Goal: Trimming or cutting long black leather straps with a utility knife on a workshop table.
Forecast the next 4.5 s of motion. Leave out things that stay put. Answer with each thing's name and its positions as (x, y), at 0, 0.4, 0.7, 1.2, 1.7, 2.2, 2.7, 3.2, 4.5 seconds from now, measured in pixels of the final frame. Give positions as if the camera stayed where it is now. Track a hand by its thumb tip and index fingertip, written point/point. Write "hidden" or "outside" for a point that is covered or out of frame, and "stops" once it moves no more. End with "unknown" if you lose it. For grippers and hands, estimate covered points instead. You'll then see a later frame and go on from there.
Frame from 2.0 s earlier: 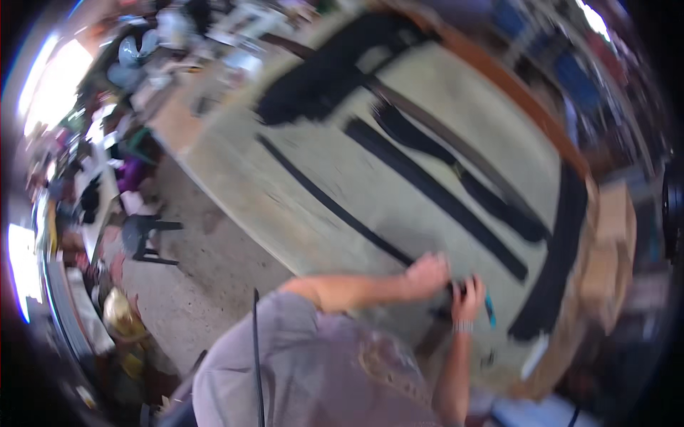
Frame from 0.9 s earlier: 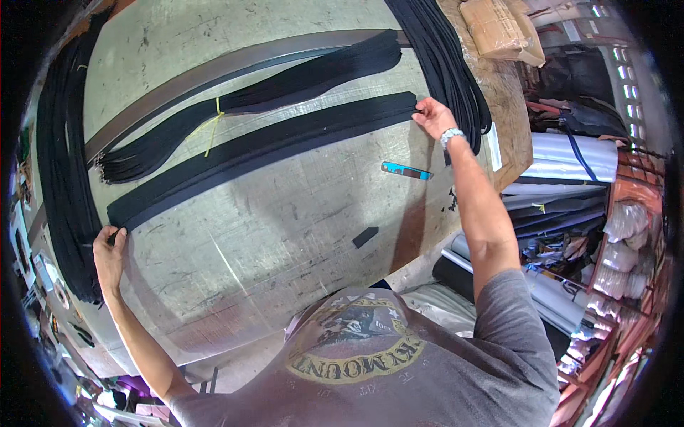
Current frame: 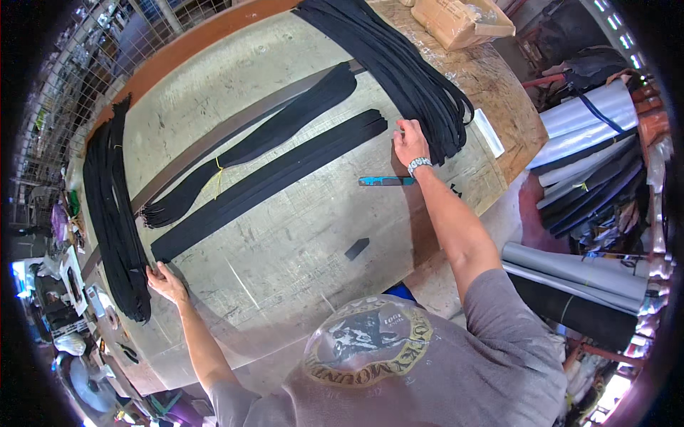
long black leather strap: hidden hidden hidden (433, 106) (462, 121) (383, 173) (256, 270) (220, 283) (276, 263)
left hand: (159, 263)/(148, 266) (215, 269)/(204, 272) (256, 272)/(245, 273) (291, 232)/(281, 230) (466, 148)/(461, 139) (313, 204)/(319, 201) (176, 322)/(179, 323) (170, 318)/(174, 321) (191, 312)/(188, 317)
right hand: (397, 132)/(399, 123) (404, 111)/(405, 108) (394, 97)/(392, 99) (432, 79)/(428, 84) (484, 137)/(476, 128) (499, 129)/(489, 128) (381, 174)/(377, 170) (315, 244)/(316, 218) (399, 185)/(407, 187)

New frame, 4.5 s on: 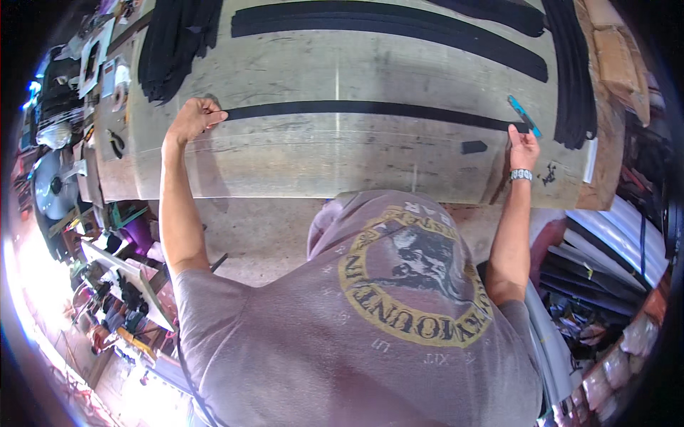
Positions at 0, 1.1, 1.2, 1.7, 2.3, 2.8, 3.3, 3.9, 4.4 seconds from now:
long black leather strap: (369, 107) (358, 111) (367, 109) (376, 109) (422, 116) (435, 112) stops
small dark pointed template: (473, 147) (473, 147) (473, 147) (473, 147) (474, 143) (499, 131) stops
left hand: (222, 117)/(214, 121) (206, 118)/(184, 117) (200, 114)/(178, 112) (208, 116)/(179, 116) (473, 148)/(476, 134) (491, 135)/(495, 122) stops
right hand: (510, 125)/(514, 132) (508, 140)/(511, 127) (507, 145)/(509, 126) (504, 148)/(508, 125) (498, 154)/(505, 128) stops

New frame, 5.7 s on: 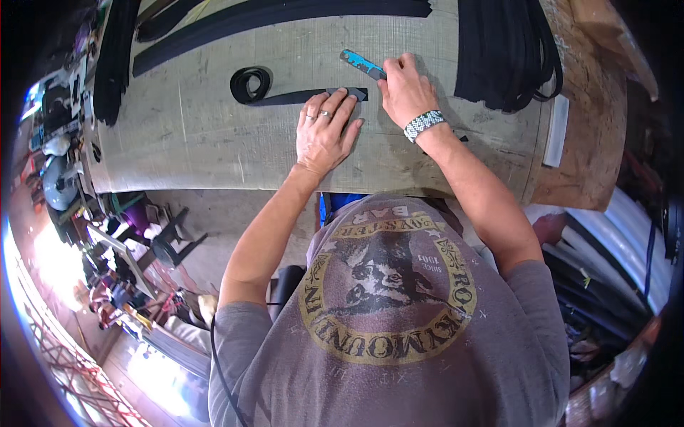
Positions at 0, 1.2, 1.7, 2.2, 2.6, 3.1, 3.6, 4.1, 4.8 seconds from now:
long black leather strap: (260, 94) (261, 96) (261, 97) (259, 93) (258, 93) (253, 94) (248, 93) (244, 94) (247, 89)
blue utility knife: (369, 68) (405, 104) (404, 115) (399, 108) (414, 119) (435, 110) (379, 143) (363, 140) (364, 140)
left hand: (356, 120)/(352, 97) (364, 126)/(360, 99) (367, 127)/(362, 99) (366, 128)/(360, 100) (368, 127)/(361, 99) stops
right hand: (386, 85)/(391, 72) (383, 102)/(382, 93) (377, 105)/(375, 94) (378, 105)/(379, 98) (385, 109)/(385, 102) (417, 96)/(418, 102) (377, 123)/(377, 122) (362, 121)/(367, 115) (363, 120)/(366, 117)

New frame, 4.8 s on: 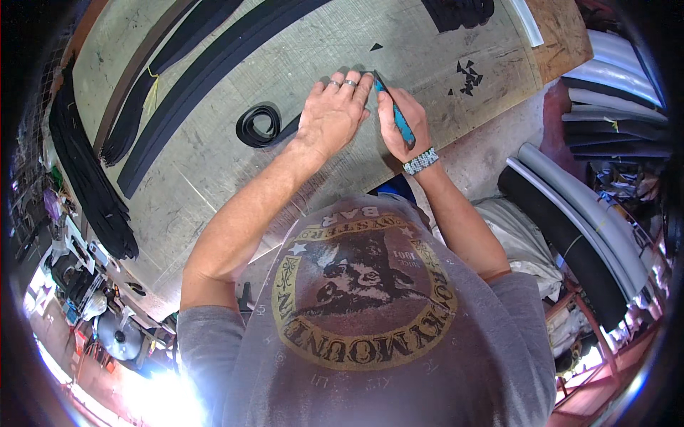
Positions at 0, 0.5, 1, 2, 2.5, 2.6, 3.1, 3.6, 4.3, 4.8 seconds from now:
long black leather strap: (263, 129) (264, 128) (232, 154) (247, 149) (251, 138) (255, 140) (291, 118) (278, 113) (221, 94) (249, 84)
blue utility knife: (397, 113) (392, 116) (494, 130) (479, 55) (395, 61) (393, 58) (403, 60) (414, 62) stops
small dark pointed template: hidden hidden (299, 92) (318, 98) stops
left hand: (364, 111)/(370, 76) (366, 110)/(371, 75) (296, 111)/(306, 85) (409, 79)/(394, 56) (282, 143)/(277, 146) (292, 138)/(287, 141) (282, 158)/(278, 146) (191, 214)/(187, 202) (137, 193)/(139, 198) (141, 183)/(143, 187)
right hand: (385, 96)/(382, 93) (382, 95)/(381, 94) (496, 113)/(474, 106) (482, 65)/(483, 52) (406, 65)/(402, 54) (404, 57)/(405, 48) (288, 139)/(293, 122) (416, 17)/(448, 17) outside outside

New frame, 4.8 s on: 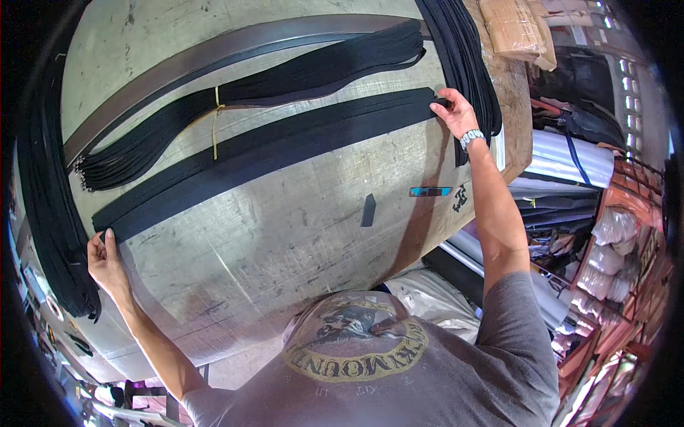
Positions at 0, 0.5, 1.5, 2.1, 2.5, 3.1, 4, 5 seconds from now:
long black leather strap: (267, 160) (265, 160) (258, 145) (257, 149) (255, 135) stops
left hand: (108, 234)/(108, 238) (94, 235)/(96, 241) (100, 226)/(99, 228) (91, 233)/(90, 228) (117, 255)/(106, 253) (252, 252)/(235, 248) (255, 254)/(238, 255) (264, 238)/(244, 243)
right hand: (428, 107)/(437, 93) (419, 107)/(433, 96) (434, 99)/(439, 86) (445, 156)/(449, 140) (459, 170)/(462, 158) (482, 99)/(481, 93) (456, 62)/(459, 63) (463, 37)/(461, 42)

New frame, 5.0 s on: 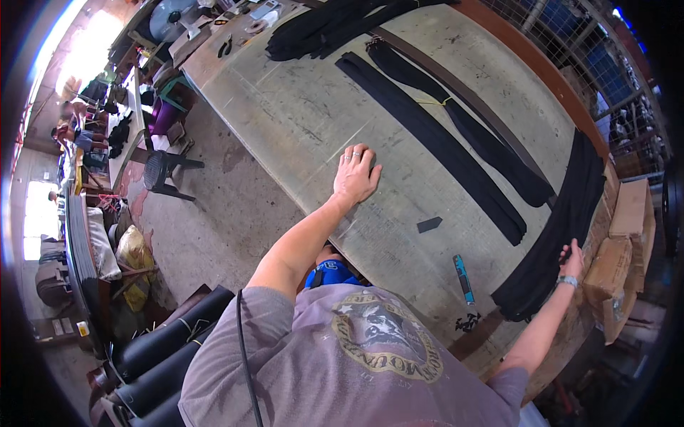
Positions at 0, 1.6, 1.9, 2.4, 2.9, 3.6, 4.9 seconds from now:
long black leather strap: (565, 253) (356, 190) (362, 188) (364, 175) stops
blue utility knife: (464, 280) (464, 280) (464, 280) (464, 280) (464, 280) (464, 271) (470, 297)
small dark pointed template: (429, 224) (429, 224) (429, 224) (429, 224) (429, 224) (429, 224) (432, 207)
left hand: (383, 169)/(376, 154) (277, 101)/(278, 98) (275, 90)/(278, 76) (288, 124)/(287, 104) (271, 108)/(268, 91) (380, 181)/(381, 164) (425, 223)/(435, 213)
right hand: (575, 244)/(572, 249) (429, 259)/(428, 268) (449, 291)/(458, 305) (433, 273)/(452, 269) (435, 289)/(452, 285) (467, 290)/(477, 282) (469, 288)/(473, 290)

